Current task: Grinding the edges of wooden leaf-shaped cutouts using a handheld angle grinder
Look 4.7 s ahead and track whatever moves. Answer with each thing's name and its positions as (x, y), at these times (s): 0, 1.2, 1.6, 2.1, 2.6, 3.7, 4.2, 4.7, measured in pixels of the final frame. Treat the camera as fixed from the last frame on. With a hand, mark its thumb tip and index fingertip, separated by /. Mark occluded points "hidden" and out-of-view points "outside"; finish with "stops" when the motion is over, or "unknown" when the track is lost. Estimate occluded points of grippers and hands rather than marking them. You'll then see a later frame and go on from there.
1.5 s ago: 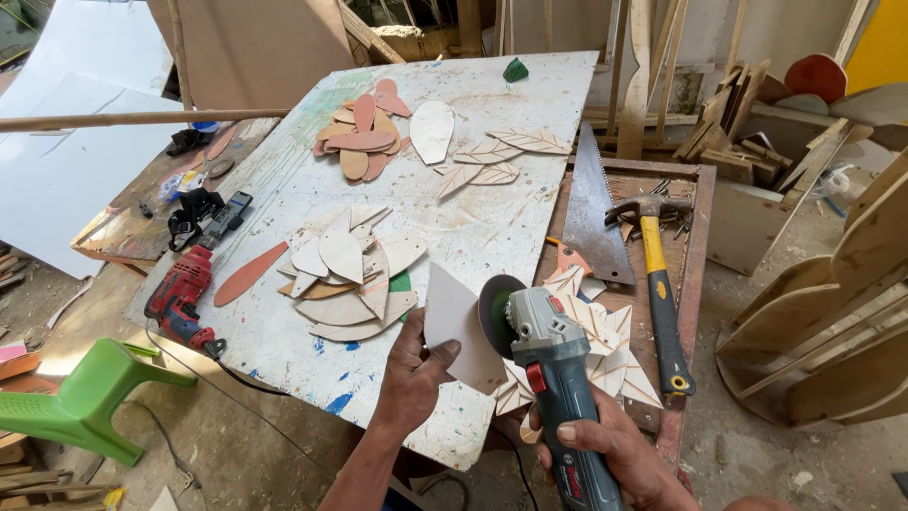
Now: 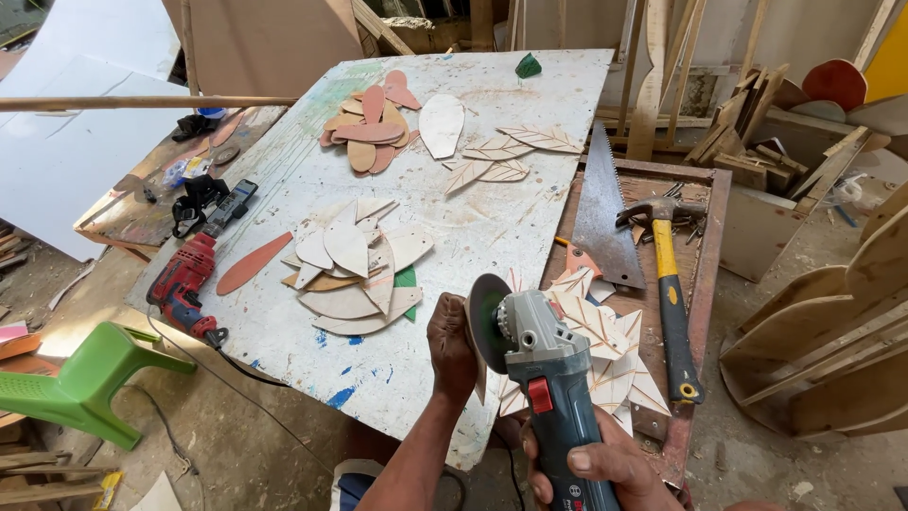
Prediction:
Bosch angle grinder: (556, 395) (573, 407) (588, 389) (626, 372) (563, 397) (543, 407) (552, 400) (539, 409)
veined wooden leaf cutout: (477, 355) (410, 305) (485, 373) (474, 383) (445, 339) (424, 343) (420, 343) (422, 351)
left hand: (455, 301)/(469, 321) (349, 264)/(419, 243) (376, 287)/(364, 270) (467, 393)/(450, 370) (445, 349)/(448, 337) (416, 338)/(427, 334) (420, 353)/(419, 346) (418, 354)/(423, 344)
right hand: (573, 455)/(532, 408) (576, 455)/(561, 416) (581, 426)/(570, 390) (622, 409)/(602, 375) (568, 442)/(533, 394) (552, 455)/(522, 413) (561, 446)/(535, 417) (535, 456)/(517, 409)

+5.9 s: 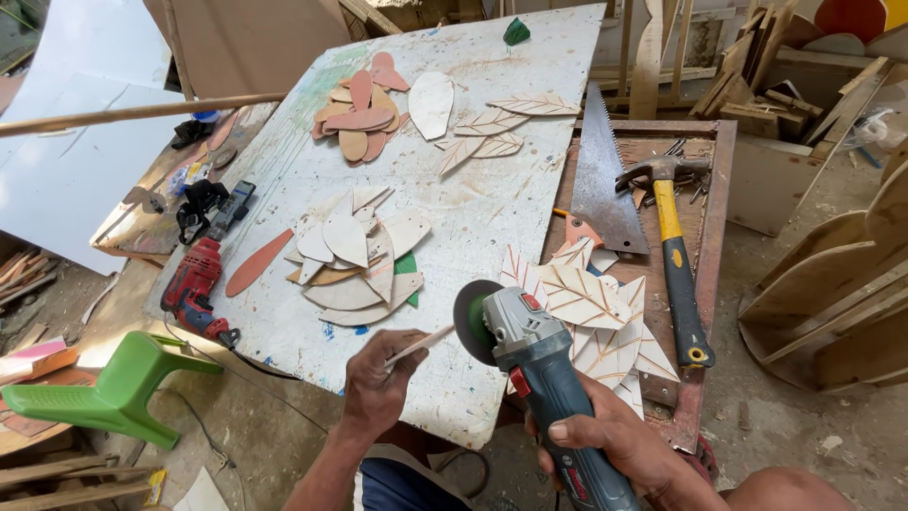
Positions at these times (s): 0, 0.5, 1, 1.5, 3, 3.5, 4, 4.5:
Bosch angle grinder: (548, 386) (554, 379) (553, 386) (559, 378) (559, 387) (564, 375) (568, 377) (557, 386)
veined wooden leaf cutout: (421, 343) (431, 349) (423, 345) (418, 363) (423, 383) (434, 384) (435, 396) (429, 401)
left hand: (420, 350)/(419, 346) (433, 350)/(432, 341) (429, 353)/(429, 344) (418, 343)/(411, 311) (437, 372)/(453, 339) (446, 361)/(453, 334) (451, 378)/(464, 340) (442, 394)/(474, 362)
right hand: (554, 427)/(529, 394) (563, 420)/(535, 391) (565, 426)/(532, 396) (567, 416)/(539, 388) (569, 426)/(537, 397) (571, 418)/(548, 385) (583, 420)/(556, 404) (573, 423)/(540, 396)

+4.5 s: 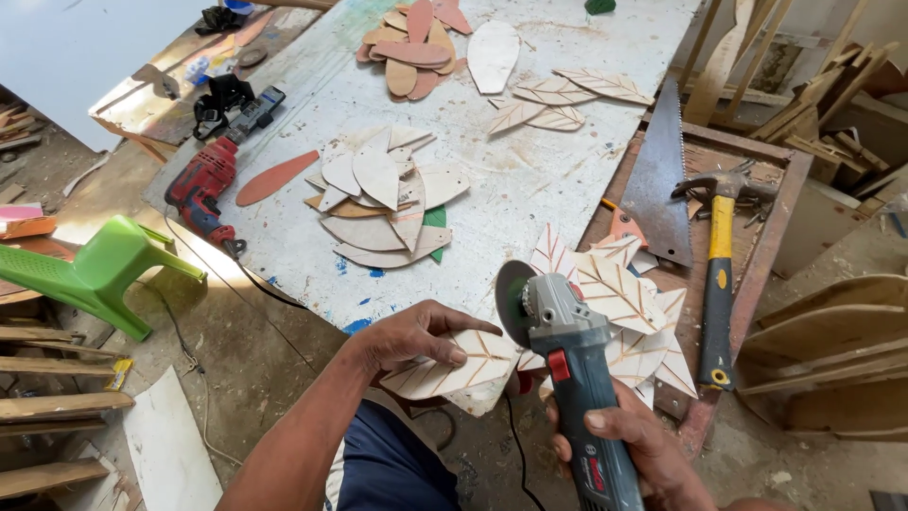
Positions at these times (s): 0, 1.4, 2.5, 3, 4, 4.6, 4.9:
Bosch angle grinder: (579, 378) (688, 304) (654, 320) (623, 330) (603, 334) (635, 327) (613, 333)
veined wooden leaf cutout: (454, 365) hidden (616, 326) stops
veined wooden leaf cutout: (553, 91) (551, 112) (558, 252) (554, 249) (448, 238) (488, 269) (518, 285)
veined wooden leaf cutout: (515, 115) (531, 143) hidden hidden (708, 245) stops
left hand: (460, 360)/(493, 334) (563, 123)/(539, 88) (541, 245)/(543, 231) (533, 248)/(539, 230) (418, 179)/(449, 181) (477, 247)/(474, 242) (513, 262)/(508, 256)
right hand: (592, 418)/(555, 384) (673, 351)/(643, 337) (646, 345)/(615, 320) (617, 368)/(591, 334) (601, 366)/(579, 346) (629, 356)/(597, 341) (610, 375)/(583, 344)

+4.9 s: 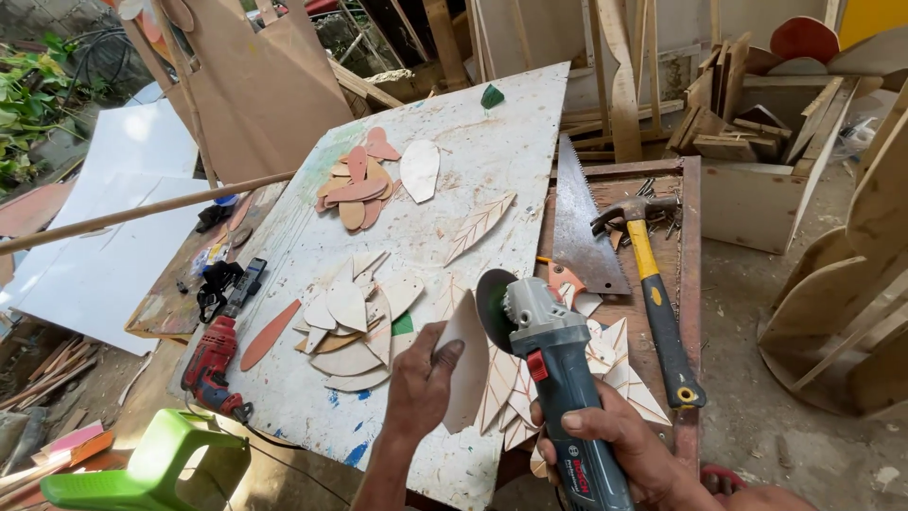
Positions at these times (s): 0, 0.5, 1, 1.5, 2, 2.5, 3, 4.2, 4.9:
Bosch angle grinder: (562, 378) (553, 395) (560, 402) (584, 382) (620, 369) (629, 362) (557, 394) (573, 395) (541, 408)
veined wooden leaf cutout: (463, 362) (429, 327) (386, 351) (501, 390) (533, 409) (460, 342) (484, 379) (430, 317) (440, 313)
left hand: (458, 342)/(459, 337) (411, 321)/(413, 315) (365, 316)/(370, 296) (375, 368)/(400, 350) (514, 470)/(561, 403) (445, 330)/(438, 312) (462, 343)/(447, 359) (412, 354)/(398, 341) (444, 344)/(437, 344)
right hand: (566, 420)/(545, 396) (558, 435)/(538, 405) (565, 442)/(548, 418) (581, 415)/(563, 412) (616, 390)/(589, 385) (628, 390)/(595, 384) (564, 441)/(544, 411) (570, 441)/(560, 409) (537, 462)/(533, 411)

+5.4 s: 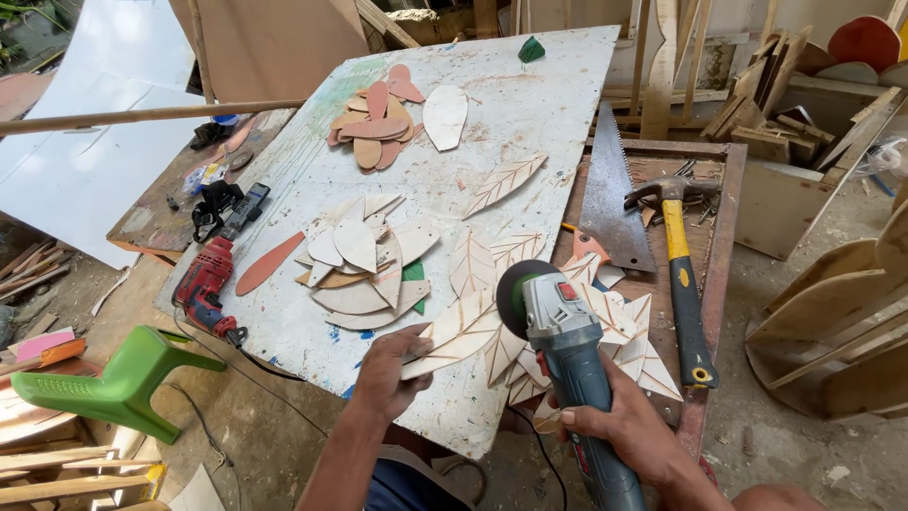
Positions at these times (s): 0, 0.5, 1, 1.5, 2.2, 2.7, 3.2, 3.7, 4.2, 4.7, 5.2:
Bosch angle grinder: (573, 369) (601, 355) (563, 372) (577, 368) (585, 352) (568, 365) (554, 376) (568, 365) stops
veined wooden leaf cutout: (457, 331) (430, 342) (452, 324) (416, 327) (424, 309) (421, 314) (418, 314) (430, 306) (438, 323) (432, 320) (413, 317)
left hand: (428, 344)/(438, 328) (406, 373)/(408, 353) (435, 368)/(430, 347) (412, 327)/(390, 310) (429, 322)/(408, 298) (425, 327)/(406, 304) (419, 327)/(407, 308) (429, 311)/(436, 315) (438, 324)/(434, 331) (430, 322)/(426, 328) (416, 322)/(402, 348)
right hand: (562, 415)/(554, 365) (588, 391)/(586, 352) (555, 414)/(544, 367) (567, 406)/(561, 373) (591, 391)/(561, 358) (577, 397)/(550, 366) (573, 412)/(539, 380) (569, 405)/(551, 375) stops

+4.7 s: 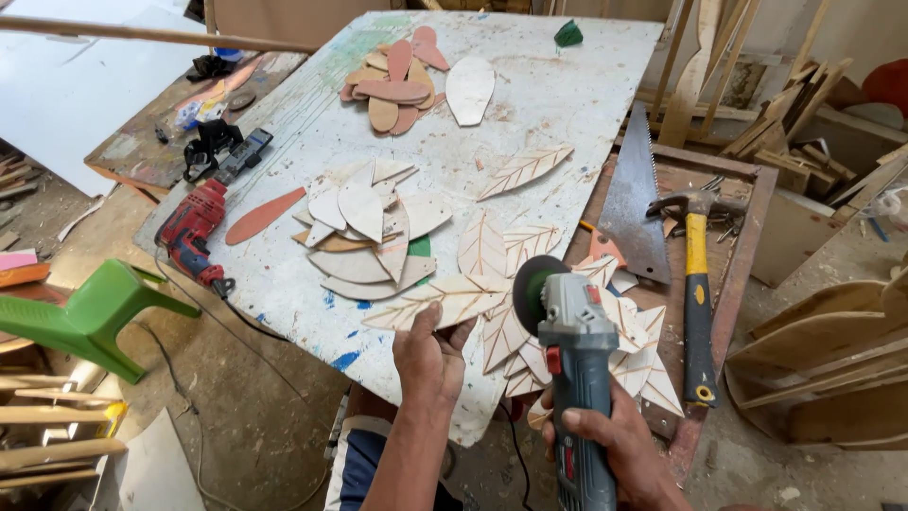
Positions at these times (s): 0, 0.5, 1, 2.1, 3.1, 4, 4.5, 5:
Bosch angle grinder: (579, 372) (578, 373) (585, 373) (588, 370) (571, 378) (704, 363) (699, 355) (658, 377)
veined wooden leaf cutout: (440, 302) (422, 296) (438, 297) (422, 295) (415, 286) (554, 299) stops
veined wooden leaf cutout: (524, 172) (524, 172) (524, 172) (524, 172) (524, 172) (524, 172) (533, 162) (489, 195)
left hand: (437, 304)/(431, 310) (424, 302)/(404, 326) (437, 305)/(428, 310) (426, 300)/(415, 279) (423, 296)/(409, 316) (491, 209)/(481, 197) (547, 181)/(523, 148) (473, 211)/(478, 188)
right hand: (567, 410)/(558, 382) (570, 408)/(556, 379) (581, 409)/(560, 373) (582, 408)/(564, 386) (555, 428)/(553, 386) (693, 404)/(670, 384) (687, 399)/(647, 385) (628, 435)/(598, 408)

